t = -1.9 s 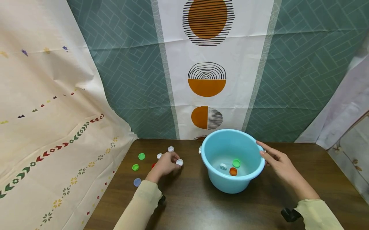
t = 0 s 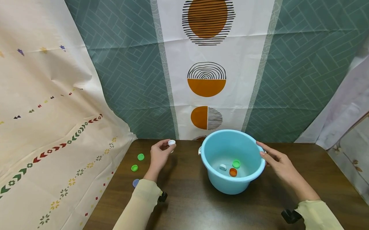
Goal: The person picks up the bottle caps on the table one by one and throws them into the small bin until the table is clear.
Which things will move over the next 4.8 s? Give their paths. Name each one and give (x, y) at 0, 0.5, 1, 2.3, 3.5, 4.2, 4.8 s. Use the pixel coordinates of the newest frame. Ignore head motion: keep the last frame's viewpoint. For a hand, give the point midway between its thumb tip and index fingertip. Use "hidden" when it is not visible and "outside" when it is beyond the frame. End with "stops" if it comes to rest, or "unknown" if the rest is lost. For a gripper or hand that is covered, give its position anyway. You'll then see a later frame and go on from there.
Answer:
white bottle cap: (172, 142) (176, 139) (180, 135) (195, 131) (214, 132) (221, 133) (223, 133)
left hand: (171, 143) (176, 140) (180, 136) (194, 132) (214, 133) (221, 133) (223, 133)

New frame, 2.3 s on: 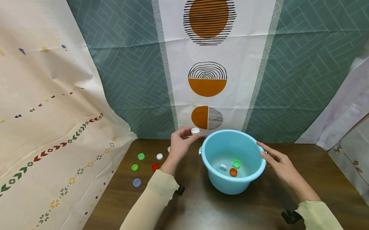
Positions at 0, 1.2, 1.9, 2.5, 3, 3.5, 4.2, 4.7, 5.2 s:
white bottle cap: (195, 131) (215, 131) (221, 132) (223, 133) hidden hidden hidden hidden hidden
left hand: (195, 132) (215, 132) (222, 133) (224, 133) (221, 132) (215, 131) (187, 132) (170, 135) (160, 143)

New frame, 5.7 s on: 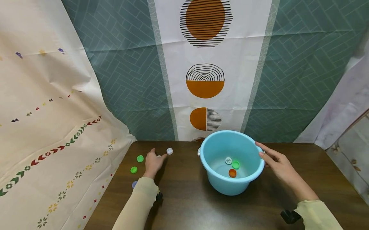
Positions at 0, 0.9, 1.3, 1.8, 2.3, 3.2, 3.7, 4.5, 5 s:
white bottle cap: (159, 157) (159, 157) (159, 157) (159, 152) (163, 146) (174, 137) (180, 134) (189, 132) (195, 130)
left hand: (158, 152) (158, 158) (157, 161) (157, 153) (163, 147) (174, 137) (181, 135) (190, 132) (196, 131)

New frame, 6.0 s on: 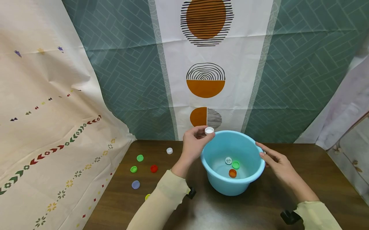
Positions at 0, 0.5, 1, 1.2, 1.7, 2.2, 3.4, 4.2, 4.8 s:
white bottle cap: (209, 130) (216, 134) (222, 137) (222, 137) (231, 177) stops
left hand: (210, 132) (217, 134) (222, 137) (223, 137) (221, 136) (200, 130) (166, 143) (167, 151) (167, 152)

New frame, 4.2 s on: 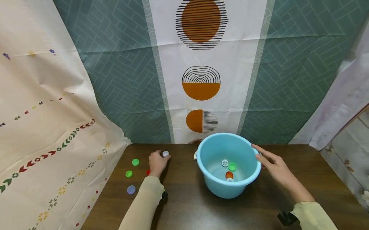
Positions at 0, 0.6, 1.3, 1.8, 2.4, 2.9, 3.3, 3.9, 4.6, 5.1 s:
white bottle cap: (165, 154) (166, 154) (166, 154) (164, 154) (164, 150) (166, 146) (169, 143) (178, 136) (190, 134) (201, 136)
left hand: (163, 154) (163, 156) (165, 155) (163, 155) (163, 150) (166, 147) (169, 143) (178, 136) (190, 134) (200, 136)

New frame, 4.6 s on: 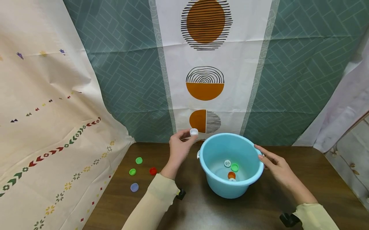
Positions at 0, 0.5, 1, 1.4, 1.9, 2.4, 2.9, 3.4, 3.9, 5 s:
white bottle cap: (194, 132) (205, 134) (210, 134) (215, 137) (220, 140) (220, 140) hidden hidden hidden hidden
left hand: (193, 133) (204, 135) (209, 135) (216, 138) (220, 141) (220, 141) (219, 139) (212, 138) (180, 140) (156, 170)

